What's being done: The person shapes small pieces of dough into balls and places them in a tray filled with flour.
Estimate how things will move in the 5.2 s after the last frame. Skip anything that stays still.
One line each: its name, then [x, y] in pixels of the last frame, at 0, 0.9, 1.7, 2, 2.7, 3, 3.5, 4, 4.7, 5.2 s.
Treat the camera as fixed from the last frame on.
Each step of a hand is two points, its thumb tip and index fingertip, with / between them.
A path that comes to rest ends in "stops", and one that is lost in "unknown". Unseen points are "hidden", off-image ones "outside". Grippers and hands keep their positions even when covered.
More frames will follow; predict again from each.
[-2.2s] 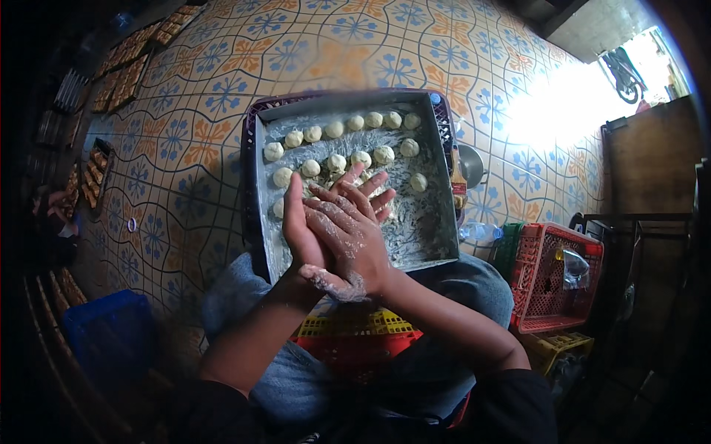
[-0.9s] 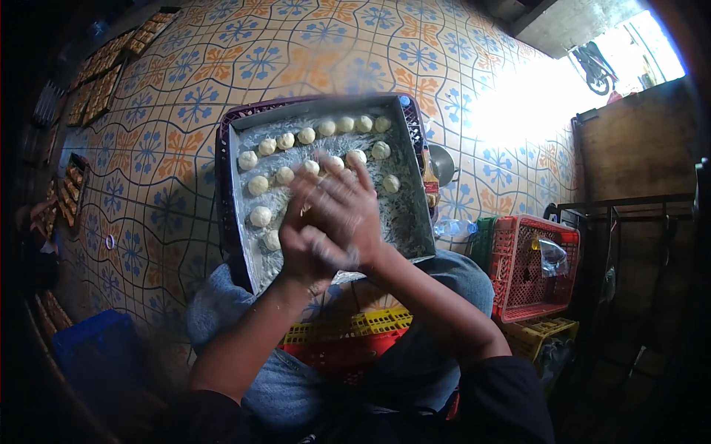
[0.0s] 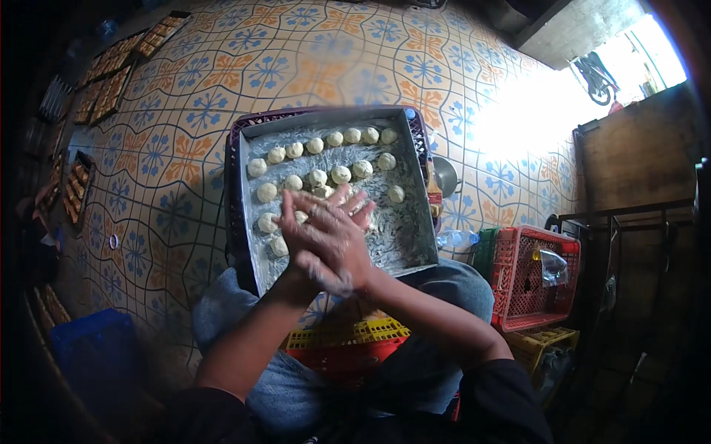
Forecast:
round dough ball: [342, 208] hidden hidden [315, 213] [342, 201] [342, 206] [342, 215] [341, 224] [400, 229] [400, 229]
left hand: [281, 194]/[344, 184] [282, 186]/[352, 182] [300, 190]/[360, 185] [284, 174]/[324, 180] [297, 186]/[352, 179] [307, 212]/[342, 174] [307, 200]/[337, 184] [312, 188]/[337, 158] [239, 157]/[267, 149] [260, 153]/[288, 150]
right hand: [297, 210]/[297, 188] [320, 210]/[318, 185] [335, 215]/[321, 185] [408, 161]/[384, 151] [322, 185]/[315, 168] [316, 249]/[299, 216] [319, 228]/[307, 192] [358, 188]/[333, 202] [457, 185]/[456, 169] [420, 226]/[411, 209]

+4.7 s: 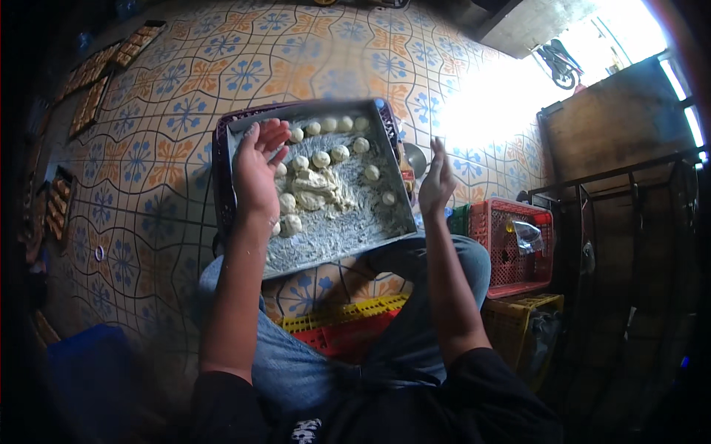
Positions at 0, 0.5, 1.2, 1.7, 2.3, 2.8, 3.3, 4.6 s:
small piece of dough: hidden hidden hidden hidden hidden hidden [352, 179] [360, 151]
left hand: [249, 130]/[270, 125] [267, 126]/[290, 125] [271, 127]/[293, 127] [270, 126]/[293, 127] [269, 127]/[291, 129] [257, 126]/[281, 125] [272, 130]/[292, 133] [296, 173]/[296, 172]
right hand: [431, 157]/[430, 144] [401, 203]/[392, 188] [389, 198]/[388, 182] [396, 166]/[399, 156] [328, 202]/[323, 186] [337, 193]/[339, 190] [354, 180]/[352, 181] [365, 164]/[365, 153]

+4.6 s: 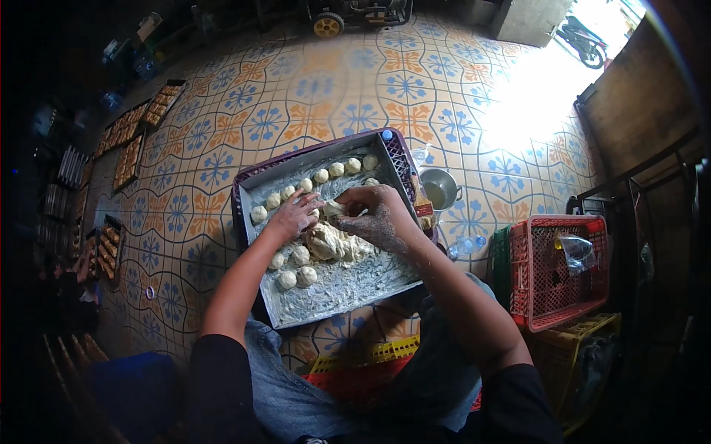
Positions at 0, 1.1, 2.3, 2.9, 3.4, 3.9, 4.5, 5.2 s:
small piece of dough: [332, 209] [316, 233] hidden hidden hidden hidden hidden [291, 246]
left hand: [307, 223]/[307, 222] [277, 212]/[310, 211] [304, 218]/[311, 220] [308, 226]/[305, 204] [314, 230]/[313, 221] [304, 218]/[292, 190] [253, 205]/[291, 186] [262, 215]/[282, 219]
right hand: [337, 223]/[341, 208] [324, 246]/[317, 231] [324, 199]/[335, 181] [325, 197]/[287, 212] [335, 191]/[292, 205] [322, 198]/[297, 191] [270, 257]/[275, 204] [337, 257]/[326, 243]

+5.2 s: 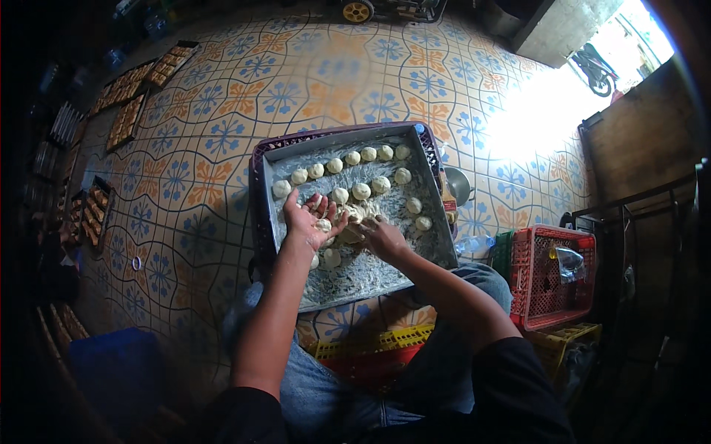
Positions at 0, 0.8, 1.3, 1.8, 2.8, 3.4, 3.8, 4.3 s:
small piece of dough: [323, 225] [320, 219] hidden hidden [343, 203] [360, 190] [353, 216] [376, 212]
large lump of dough: [358, 222] [358, 223] [379, 226] [373, 222] [367, 222] [371, 225] [387, 234] [387, 234]
left hand: [296, 189]/[317, 196] [289, 184]/[308, 191] [376, 215]/[379, 190] [366, 211]/[363, 205] [352, 207]/[350, 195] [359, 210]/[357, 173] [357, 229]/[371, 178] [372, 200]/[378, 188]
right hand: [362, 242]/[352, 227] [378, 224]/[376, 212] [392, 208]/[388, 193] [410, 199]/[406, 179] [384, 230]/[384, 222] [378, 247]/[372, 195] [396, 182]/[358, 192] [382, 195]/[360, 192]

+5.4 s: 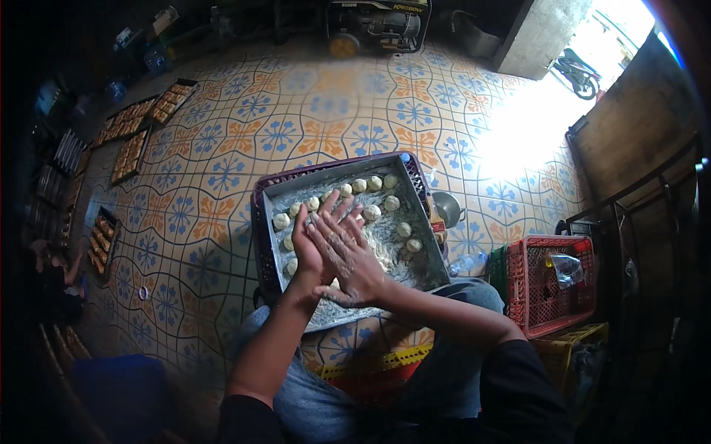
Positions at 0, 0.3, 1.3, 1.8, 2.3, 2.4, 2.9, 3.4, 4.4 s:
left hand: [306, 204]/[343, 193] [301, 206]/[341, 198] [293, 207]/[324, 201] [327, 214]/[315, 198] [312, 209]/[335, 198] [347, 228]/[365, 216] [315, 220]/[370, 212] [335, 232]/[353, 198] [327, 212]/[348, 193]
right hand: [318, 280]/[316, 224] [322, 261]/[320, 215] [317, 259]/[321, 229] [344, 232]/[314, 231] [336, 230]/[331, 214] [367, 196]/[352, 195] [357, 196]/[348, 185] [364, 206]/[351, 187] [343, 222]/[339, 202]

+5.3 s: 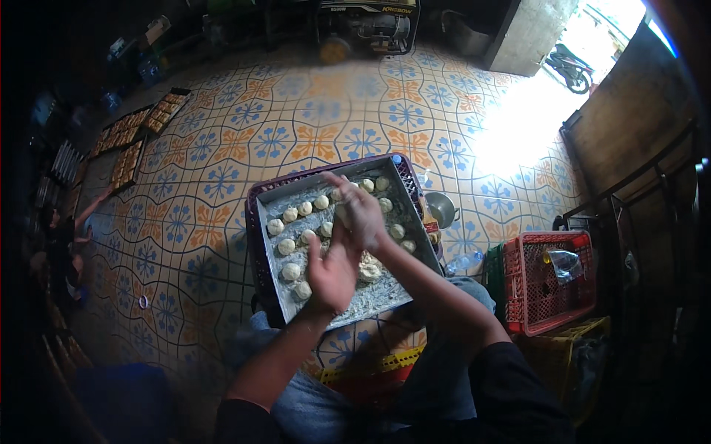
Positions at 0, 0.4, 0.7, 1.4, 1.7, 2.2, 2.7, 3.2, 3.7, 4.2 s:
small piece of dough: [343, 214] [342, 222] hidden hidden hidden [299, 224] [312, 227] [337, 236] [326, 230] hidden
left hand: [308, 232]/[351, 208] [318, 213]/[339, 215] [305, 210]/[325, 191] [318, 209]/[319, 207] [315, 205]/[319, 204] [294, 209]/[302, 213] [298, 205]/[309, 209] [325, 210]/[347, 220] [317, 208]/[327, 216] [320, 221]/[332, 201]
right hand: [344, 189]/[329, 175] [356, 188]/[316, 204] [314, 241]/[315, 206] [391, 225]/[392, 217] [374, 225]/[377, 216] [335, 234]/[334, 199] [372, 258]/[374, 259] [356, 250]/[347, 236] [343, 243]/[330, 215] [325, 245]/[334, 212]

